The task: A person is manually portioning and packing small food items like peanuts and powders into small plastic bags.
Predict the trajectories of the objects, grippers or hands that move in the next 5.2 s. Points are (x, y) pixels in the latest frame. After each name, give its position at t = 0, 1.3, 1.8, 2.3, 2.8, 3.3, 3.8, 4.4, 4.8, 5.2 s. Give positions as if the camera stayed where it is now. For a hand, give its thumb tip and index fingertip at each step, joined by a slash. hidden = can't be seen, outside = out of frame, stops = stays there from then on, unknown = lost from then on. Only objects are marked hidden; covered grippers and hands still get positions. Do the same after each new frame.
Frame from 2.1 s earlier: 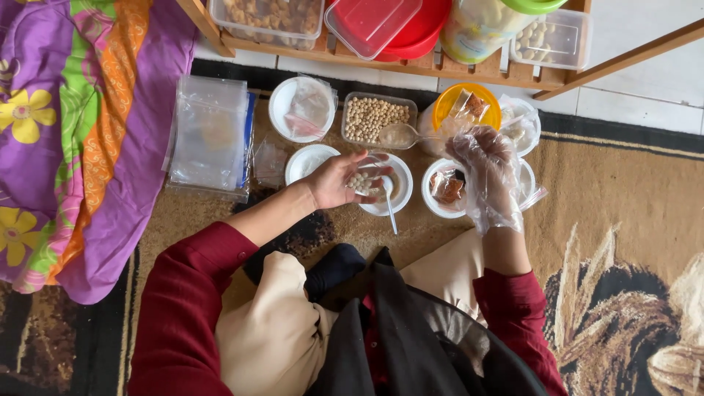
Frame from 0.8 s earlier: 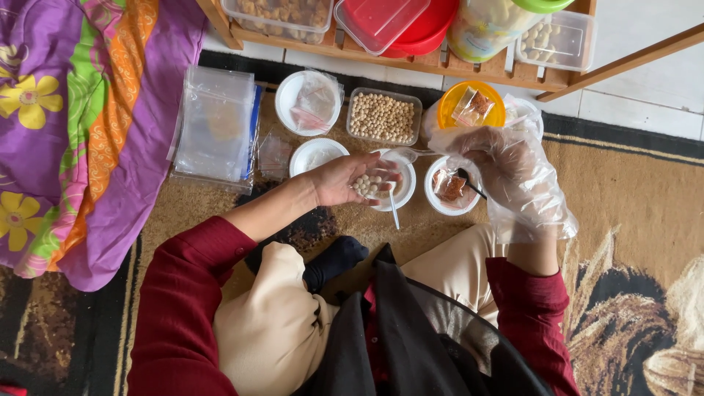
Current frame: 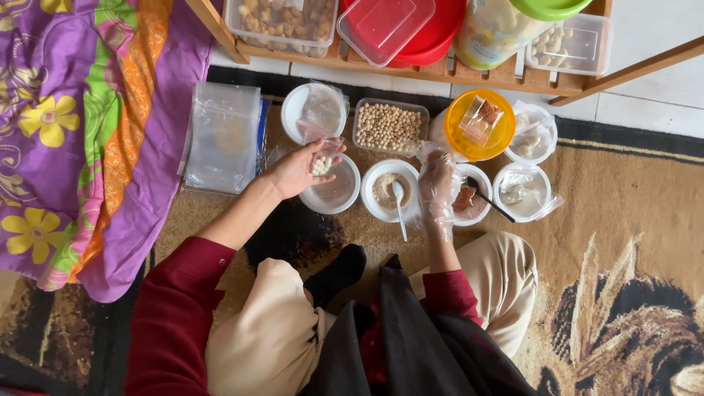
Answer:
small clear bag of round white snacks: (323, 161) (320, 161) (320, 162) (322, 163) (321, 163) (321, 163) (334, 163) (332, 164) (348, 171) (361, 186)
clear plastic spoon: (420, 144) hidden hidden hidden (407, 129) (405, 143) (407, 139) (406, 141) (397, 138) (399, 155)
left hand: (321, 137)/(338, 139) (316, 137)/(335, 140) (315, 137)/(334, 140) (317, 136)/(337, 141) (317, 138)/(335, 142) (317, 137)/(336, 141) (329, 138)/(347, 142) (329, 140)/(345, 144) (349, 146)/(365, 153) (360, 156)/(382, 168)
right hand: (435, 156)/(426, 158) (428, 150)/(429, 149) (424, 151)/(423, 153) (426, 153)/(424, 154) (415, 137)/(410, 137) (412, 137)/(410, 138) (411, 135)/(408, 135) (418, 140)/(416, 140) (437, 150)/(438, 152) (452, 161)/(459, 164)

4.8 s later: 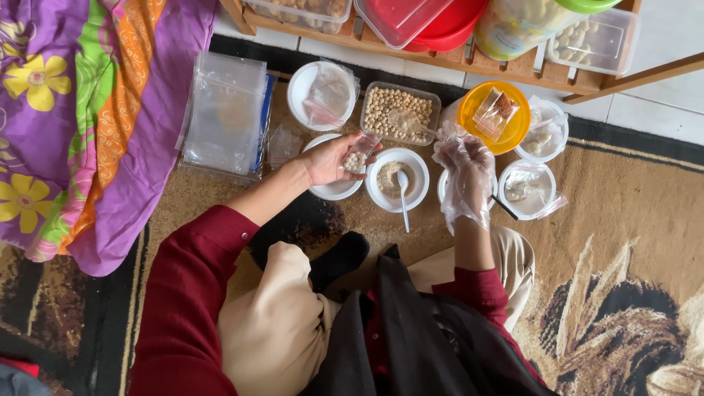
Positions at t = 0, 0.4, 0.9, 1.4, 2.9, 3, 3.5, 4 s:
small clear bag of round white snacks: (359, 156) (373, 172) (378, 179) (380, 181) (324, 155) (318, 156) (308, 153) (309, 152)
clear plastic spoon: (414, 124) (418, 142) (417, 152) (414, 152) hidden hidden (419, 126) (412, 120)
left hand: (361, 130)/(376, 137) (374, 141)/(395, 155) (379, 144)/(403, 162) (386, 169)/(405, 168) (310, 126)/(344, 128) (304, 127)/(338, 129) (291, 126)/(326, 127) (293, 126)/(327, 127)
right hand: (454, 139)/(455, 141) (473, 152)/(481, 156) (483, 160)/(482, 160) (479, 165)/(474, 162) (426, 154)/(424, 153) (418, 150)/(417, 148) (418, 142)/(414, 138) (410, 139)/(403, 138)

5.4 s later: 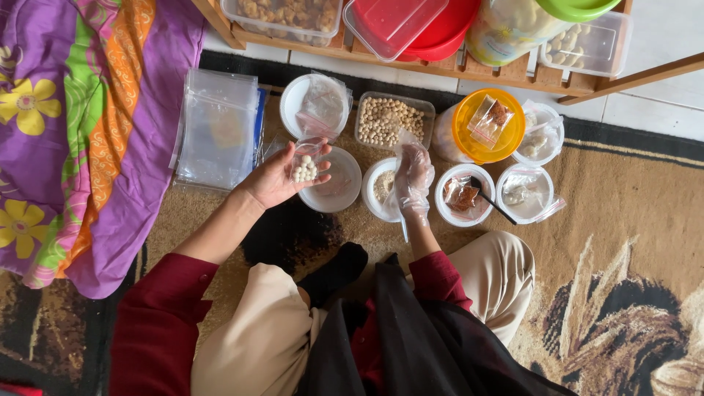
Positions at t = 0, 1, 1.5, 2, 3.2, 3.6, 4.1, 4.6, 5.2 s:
clear plastic spoon: (404, 134) (401, 130) (400, 127) (411, 130) (391, 129) (415, 131) (406, 128) (397, 126) hidden
right hand: (404, 151)/(401, 146) (430, 146)/(432, 137) (396, 149)/(391, 142) (410, 149)/(408, 143) (392, 152)/(388, 147) (412, 146)/(409, 143) (394, 152)/(389, 150) (402, 138)/(399, 135) (436, 152)/(432, 150)

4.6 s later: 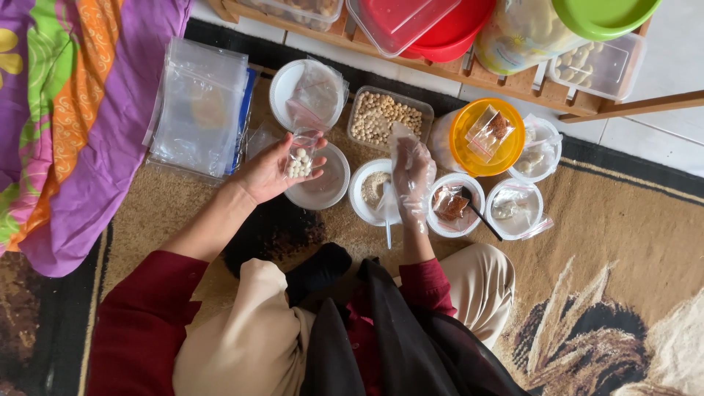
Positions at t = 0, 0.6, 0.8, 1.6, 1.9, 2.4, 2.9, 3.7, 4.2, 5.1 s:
small clear bag of round white snacks: (300, 158) (303, 161) (302, 161) (303, 171) (302, 171) (328, 171) (331, 169) (353, 162) (359, 187) (368, 187)
clear plastic spoon: (397, 131) hidden hidden hidden hidden (412, 144) (412, 143) (414, 132) (406, 154) (413, 176)
left hand: (289, 130)/(318, 133) (294, 131)/(320, 134) (291, 132)/(317, 135) (293, 143)/(320, 148) (291, 142)/(319, 148) (322, 142)/(349, 152) (326, 136)/(352, 148) (356, 129)/(376, 142) (373, 137)/(379, 175) (373, 148)/(401, 180)
right hand: (401, 144)/(398, 141) (433, 161)/(429, 158) (417, 158)/(413, 155) (418, 145)/(414, 145) (425, 153)/(423, 153) (419, 147)/(418, 146) (421, 143)/(418, 145) (456, 149)/(454, 155) (465, 153)/(474, 168) (476, 163)/(469, 164)

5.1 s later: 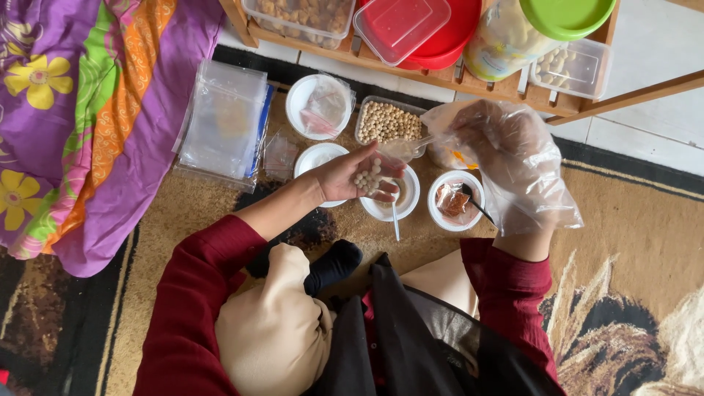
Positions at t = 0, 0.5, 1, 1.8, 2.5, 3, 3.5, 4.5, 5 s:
small clear bag of round white snacks: (371, 173) (360, 166) (306, 155) (302, 156) (302, 156) (303, 158) (304, 157) (321, 165) (356, 182)
clear plastic spoon: (409, 147) (396, 130) (401, 132) hidden hidden (403, 130) (401, 133) (398, 141) (404, 156)
left hand: (374, 136)/(401, 166) (363, 123)/(383, 155) (296, 125)/(325, 135) (290, 127)/(321, 137) (291, 127)/(321, 137) (293, 128)/(323, 139) (292, 127)/(322, 139) (319, 133)/(344, 149) (360, 152)/(381, 170)
right hand: (465, 132)/(458, 132) (458, 113)/(456, 112) (401, 141)/(401, 138) (419, 149)/(412, 145) (425, 140)/(418, 138) (405, 135)/(403, 133) (408, 139)/(406, 136) (417, 144)/(414, 143) (454, 164)/(456, 168)

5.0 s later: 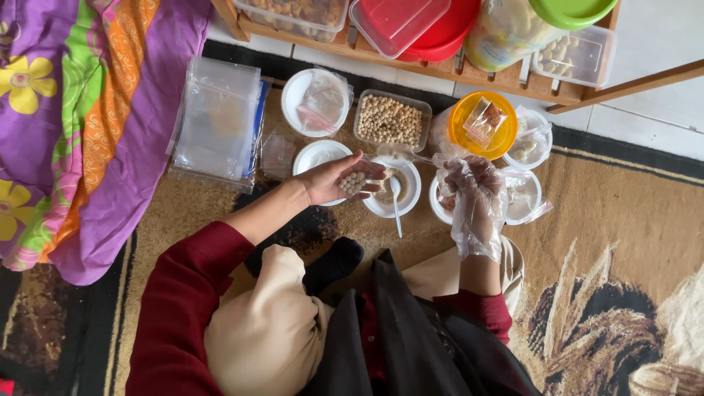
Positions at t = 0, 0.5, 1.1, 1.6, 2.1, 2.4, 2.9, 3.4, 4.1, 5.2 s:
small clear bag of round white snacks: (355, 180) (363, 190) (363, 182) (358, 178) (312, 163) (309, 161) (315, 157) (346, 163) (368, 189) (311, 166)
clear plastic spoon: (405, 155) (401, 170) (395, 165) (408, 144) (407, 128) (407, 125) (413, 132) (411, 124) (415, 172) (418, 146)
left hand: (359, 150)/(381, 169) (367, 155)/(392, 179) (364, 146)/(394, 170) (355, 139)/(385, 164) (301, 128)/(338, 149) (297, 138)/(332, 143) (304, 134)/(339, 144) (344, 136)/(372, 149) (378, 158)/(400, 183) (313, 138)/(316, 155)
right hand: (456, 164)/(459, 168) (447, 178)/(448, 176) (455, 178)/(448, 182) (475, 165)/(470, 170) (409, 137)/(404, 135) (409, 130)/(409, 128) (420, 127)/(419, 130) (456, 135)/(458, 145) (489, 166)/(487, 163) (426, 156)/(424, 154)

